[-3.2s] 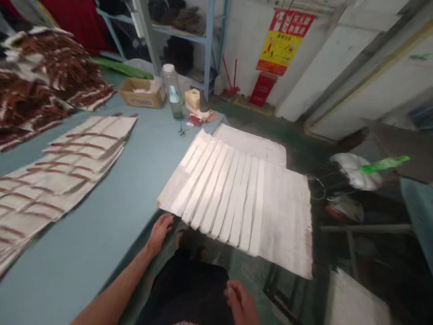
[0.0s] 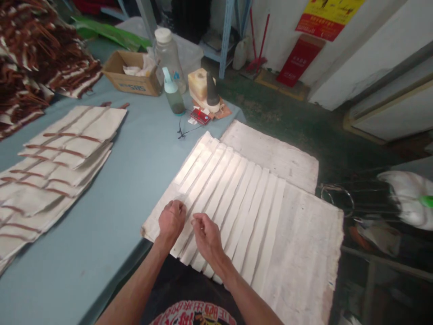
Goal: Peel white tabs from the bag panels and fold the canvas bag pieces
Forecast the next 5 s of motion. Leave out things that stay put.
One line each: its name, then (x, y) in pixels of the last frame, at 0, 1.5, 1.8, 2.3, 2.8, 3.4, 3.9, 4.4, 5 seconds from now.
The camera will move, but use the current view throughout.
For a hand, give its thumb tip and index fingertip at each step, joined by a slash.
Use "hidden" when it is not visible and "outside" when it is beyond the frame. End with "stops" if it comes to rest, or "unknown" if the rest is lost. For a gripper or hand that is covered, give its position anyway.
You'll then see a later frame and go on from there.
left hand: (182, 207)/(181, 209) (178, 213)/(177, 214) (169, 212)/(170, 214) (165, 211)/(168, 213) (160, 206)/(165, 209) (170, 202)/(172, 203) (169, 201)/(174, 202) (171, 204)/(174, 203) (179, 207)/(183, 201)
right hand: (194, 219)/(191, 218) (187, 206)/(188, 202) (186, 201)/(188, 202) (188, 201)/(190, 200) (187, 201)/(190, 199) (190, 201)/(192, 204) (188, 205)/(191, 202) (186, 204)/(192, 207) (188, 206)/(193, 208)

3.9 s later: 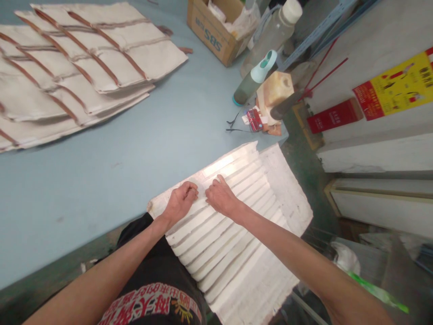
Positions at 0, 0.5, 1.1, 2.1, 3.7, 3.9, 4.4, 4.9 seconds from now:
white fabric strip: (215, 193) (215, 193) (212, 196) (207, 195) (239, 177) (279, 159) (301, 184) (216, 209)
left hand: (196, 190)/(197, 191) (196, 193)/(198, 193) (207, 203)/(210, 198) (211, 206)/(197, 209) (226, 186)/(221, 191) (226, 184)/(222, 191) (231, 177)/(225, 187) (194, 220)/(208, 210)
right hand: (205, 199)/(209, 197) (207, 200)/(210, 204) (208, 202)/(210, 206) (206, 202)/(207, 201) (255, 178)/(252, 182) (318, 143)/(305, 150) (412, 152)/(375, 157) (241, 222)/(223, 211)

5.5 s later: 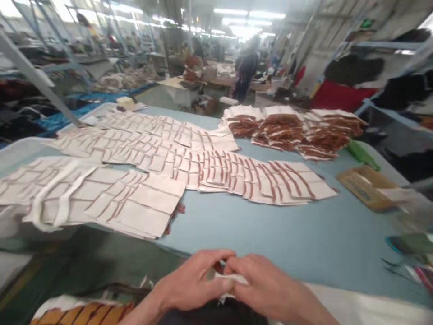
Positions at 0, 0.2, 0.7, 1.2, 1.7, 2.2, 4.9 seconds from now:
white fabric strip: (229, 283) (194, 279) (162, 260) (132, 215) (125, 204) (118, 200) (124, 202)
left hand: (231, 285)/(237, 266) (184, 275)/(186, 289) (150, 256)/(150, 267) (110, 210)/(115, 220) (103, 199)/(109, 210) (99, 202)/(106, 214) unknown
right hand: (232, 285)/(226, 284) (193, 275)/(191, 278) (159, 256)/(164, 252) (116, 205)/(125, 198) (107, 192)/(112, 188) (115, 163)/(120, 170) unknown

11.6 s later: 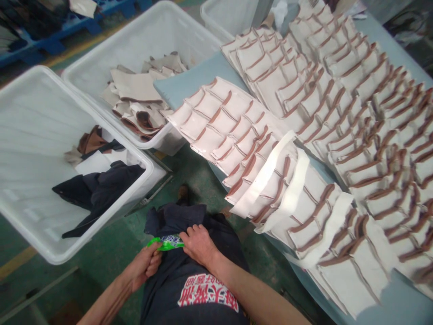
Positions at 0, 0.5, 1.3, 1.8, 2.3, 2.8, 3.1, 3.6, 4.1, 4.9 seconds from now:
green mint candy bag: (169, 244) (173, 256) (179, 259) (174, 265) (170, 261) (156, 281) (171, 264) (202, 247) (204, 262) (207, 251)
left hand: (167, 241)/(155, 257) (169, 254)/(157, 280) (175, 259)/(174, 264) (170, 264)/(165, 275) (167, 259)/(168, 276) (155, 281)/(156, 294) (166, 266)/(165, 272) (175, 263)/(189, 245) (188, 278)/(191, 251) (187, 236)/(190, 239)
right hand: (182, 246)/(184, 239) (184, 247)/(183, 240) (153, 225)/(167, 211) (172, 226)/(180, 215) (181, 212)/(183, 209) (188, 216)/(191, 211) (190, 236)/(179, 241) (213, 261)/(207, 239) (203, 276)/(207, 248) (205, 264)/(214, 248)

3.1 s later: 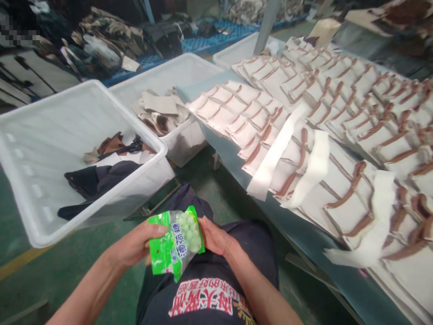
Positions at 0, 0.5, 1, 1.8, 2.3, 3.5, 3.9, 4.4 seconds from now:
green mint candy bag: (175, 240) (215, 218) (218, 227) (221, 224) (226, 227) (244, 238) (243, 245) (240, 243)
left hand: (170, 228)/(167, 243) (185, 193)/(201, 198) (199, 235)/(202, 215) (196, 207)/(201, 204) (201, 209)/(207, 205) (200, 212)/(210, 216) (226, 238)/(225, 231) (226, 236)/(229, 226)
right hand: (199, 212)/(185, 226) (229, 228)/(220, 215) (218, 241)/(222, 218) (219, 238)/(230, 223) (228, 240)/(237, 227) (244, 249)/(254, 237) (243, 255)/(252, 235) (238, 252)/(248, 238)

